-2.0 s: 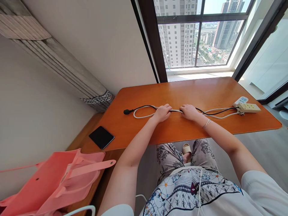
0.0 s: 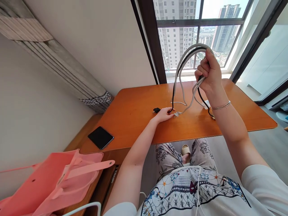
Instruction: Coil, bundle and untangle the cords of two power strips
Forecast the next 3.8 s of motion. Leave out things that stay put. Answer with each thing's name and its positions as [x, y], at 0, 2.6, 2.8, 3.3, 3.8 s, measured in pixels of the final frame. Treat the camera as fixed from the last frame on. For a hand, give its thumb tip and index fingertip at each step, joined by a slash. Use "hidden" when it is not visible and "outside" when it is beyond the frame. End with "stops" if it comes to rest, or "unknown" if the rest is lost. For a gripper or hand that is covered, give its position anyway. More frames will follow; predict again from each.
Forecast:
yellow power strip with black cord: hidden [206, 120] [201, 124] [184, 136] [171, 135]
white power strip with white cord: [207, 104] [197, 112] [193, 113] [184, 118] [179, 118]
left hand: [173, 115]/[174, 111] [195, 111]/[191, 113] [187, 108]/[185, 111] [177, 107]/[174, 111] [177, 105]/[171, 109]
right hand: [204, 42]/[206, 62] [226, 29]/[220, 50] [227, 44]/[223, 59] [200, 103]/[198, 94] [202, 101]/[199, 94]

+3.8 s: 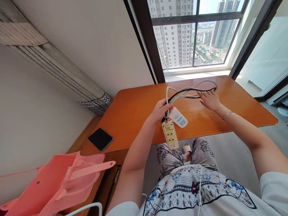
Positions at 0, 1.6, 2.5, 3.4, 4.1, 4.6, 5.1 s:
yellow power strip with black cord: [170, 134] [162, 115] [184, 148] [172, 149] [184, 137] [183, 136] [182, 133]
white power strip with white cord: [178, 118] [166, 93] [182, 130] [180, 135] [193, 125] [190, 123] [181, 112]
left hand: [175, 105]/[169, 109] [161, 87]/[158, 88] [162, 97]/[166, 104] [172, 109]/[171, 115] [174, 108]/[171, 103] [177, 102]/[179, 101] [175, 101]/[178, 99]
right hand: [201, 99]/[197, 93] [203, 112]/[204, 115] [175, 113]/[176, 112] [181, 105]/[181, 105] [179, 102]/[182, 101] [182, 102]/[179, 105] [174, 110]/[177, 101]

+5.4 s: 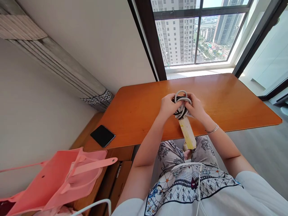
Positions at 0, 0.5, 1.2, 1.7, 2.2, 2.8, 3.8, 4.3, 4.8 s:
yellow power strip with black cord: [188, 133] [186, 136] [183, 132] [176, 127] [173, 118] [169, 116] [170, 119] [157, 109] [122, 113]
white power strip with white cord: [189, 115] [191, 117] [191, 115] [183, 117] [180, 116] [176, 113] [179, 110] [164, 104] [136, 102]
left hand: [181, 101]/[182, 99] [185, 103]/[181, 102] [183, 111]/[177, 99] [181, 108]/[175, 101] [182, 124]/[173, 107] [179, 120]/[169, 104] [180, 120]/[181, 102] [168, 114]/[168, 99] [138, 108]/[135, 97]
right hand: [184, 103]/[183, 96] [183, 104]/[182, 97] [189, 99]/[188, 97] [186, 99]/[187, 100] [186, 100]/[183, 103] [177, 100]/[188, 95] [182, 97]/[184, 93] [190, 101]/[191, 98] [188, 107]/[188, 103]

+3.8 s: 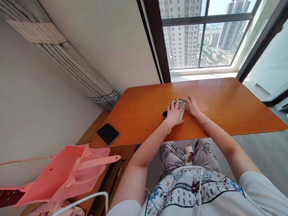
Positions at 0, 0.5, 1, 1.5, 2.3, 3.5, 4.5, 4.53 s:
yellow power strip with black cord: [173, 120] [160, 109] [127, 113] [126, 111] [130, 106] [135, 110] [131, 111] [131, 111]
white power strip with white cord: [182, 111] [168, 105] [141, 102] [139, 101] [135, 101] [140, 107] stops
left hand: [182, 121]/[184, 104] [171, 115]/[171, 101] [142, 108]/[140, 97] [143, 104]/[134, 96] [139, 103]/[129, 96] [140, 103]/[129, 99] [178, 110]/[177, 108] [178, 110]/[177, 108]
right hand: [185, 99]/[187, 95] [193, 103]/[194, 100] [191, 109]/[190, 105] [190, 110]/[190, 106] [190, 111]/[190, 107] stops

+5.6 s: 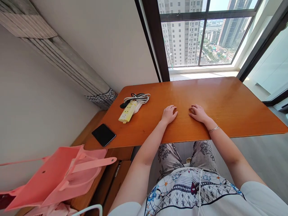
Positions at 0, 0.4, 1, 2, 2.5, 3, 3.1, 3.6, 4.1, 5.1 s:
yellow power strip with black cord: [128, 112] [128, 112] [128, 112] [131, 108] [132, 107] [146, 105] [149, 105] [175, 109] [174, 109] [160, 104]
white power strip with white cord: [138, 107] [138, 107] [138, 107] [138, 106] [138, 105] [152, 106] [155, 107] [181, 112] [183, 109] [171, 107]
right hand: [189, 114]/[189, 110] [189, 114]/[188, 110] [189, 114]/[189, 110] [188, 114]/[188, 110] [188, 114]/[188, 109] [188, 113]/[188, 108] [188, 111]/[187, 106] [186, 113]/[187, 103] [198, 99]/[196, 102] [199, 100]/[197, 99]

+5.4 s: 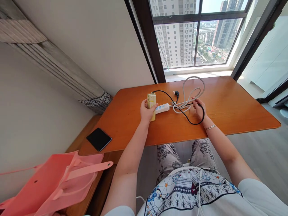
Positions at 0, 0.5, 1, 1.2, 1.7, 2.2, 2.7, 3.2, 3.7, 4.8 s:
yellow power strip with black cord: [152, 106] [147, 104] [140, 102] [138, 103] [139, 106] [140, 107] [150, 105] [156, 108] [167, 111] [156, 109]
white power strip with white cord: [162, 108] [159, 110] [160, 110] [164, 108] [164, 109] [164, 109] [164, 109] [176, 101] [175, 101] [171, 99]
left hand: [158, 104]/[150, 100] [151, 98]/[144, 97] [142, 96]/[137, 97] [139, 97]/[134, 98] [140, 99]/[137, 102] [139, 101]/[138, 102] [150, 97]/[149, 99] [157, 102]/[156, 102] [167, 102]/[171, 104] [152, 97]/[157, 98]
right hand: [192, 101]/[191, 99] [189, 103]/[187, 104] [189, 106]/[185, 105] [193, 102]/[190, 101] [190, 104]/[190, 104] [199, 104]/[195, 99] [191, 113]/[193, 111] [195, 81]/[195, 81] [191, 61]/[188, 61] [233, 54]/[230, 57]

